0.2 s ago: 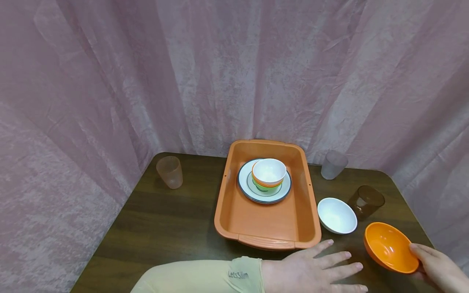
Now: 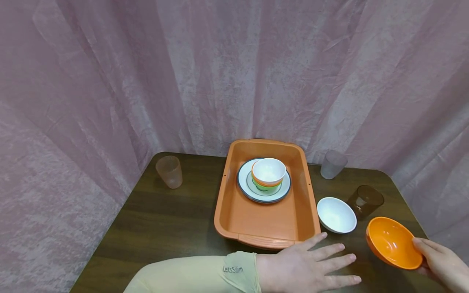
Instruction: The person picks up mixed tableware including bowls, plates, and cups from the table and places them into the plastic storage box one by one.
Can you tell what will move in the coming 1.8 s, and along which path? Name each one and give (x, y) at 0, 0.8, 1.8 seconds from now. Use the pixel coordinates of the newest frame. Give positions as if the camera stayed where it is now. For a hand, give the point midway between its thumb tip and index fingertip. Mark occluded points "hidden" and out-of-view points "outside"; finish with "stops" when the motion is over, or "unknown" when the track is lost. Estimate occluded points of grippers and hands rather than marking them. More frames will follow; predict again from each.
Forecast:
left hand: (340, 288) (310, 247) (245, 213)

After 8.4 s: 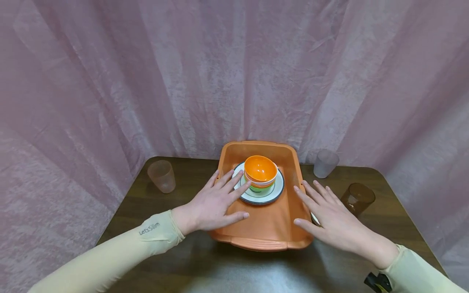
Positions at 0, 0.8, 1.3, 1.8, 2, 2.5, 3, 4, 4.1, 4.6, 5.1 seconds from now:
white bowl: (315, 218) (315, 218) (315, 218) (315, 218) (315, 218) (315, 218) (323, 213) (323, 212) (324, 213) (328, 215) (331, 215)
left hand: (248, 196) (252, 226) (269, 234) (295, 257) (299, 263) (313, 271) (327, 278) (324, 276) (325, 277) (324, 273) (312, 257)
right hand: (293, 203) (305, 215) (334, 209) (349, 215) (351, 219) (345, 219) (342, 219) (341, 213) (342, 213) (345, 213) (351, 212)

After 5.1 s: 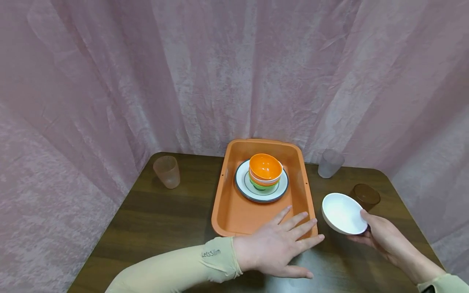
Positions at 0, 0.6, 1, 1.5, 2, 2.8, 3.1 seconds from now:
white bowl: (344, 214) (343, 201) (327, 194) (295, 193) (264, 193) (260, 195) (260, 193)
left hand: (317, 256) (288, 219) (270, 207) (242, 201) (238, 183) (245, 187) (245, 185)
right hand: (356, 213) (353, 198) (335, 188) (301, 186) (271, 186) (267, 187) (273, 184)

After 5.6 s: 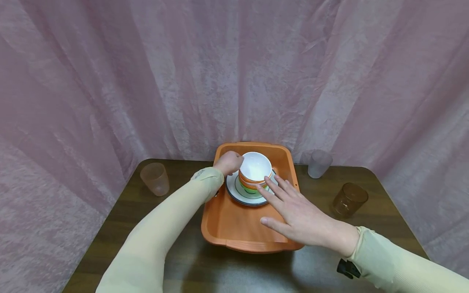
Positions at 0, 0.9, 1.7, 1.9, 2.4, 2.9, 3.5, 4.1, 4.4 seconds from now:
left hand: (240, 161) (244, 160) (231, 196) (227, 201) (224, 204) (200, 193) (155, 179) (137, 183) (142, 187)
right hand: (257, 202) (275, 192) unknown

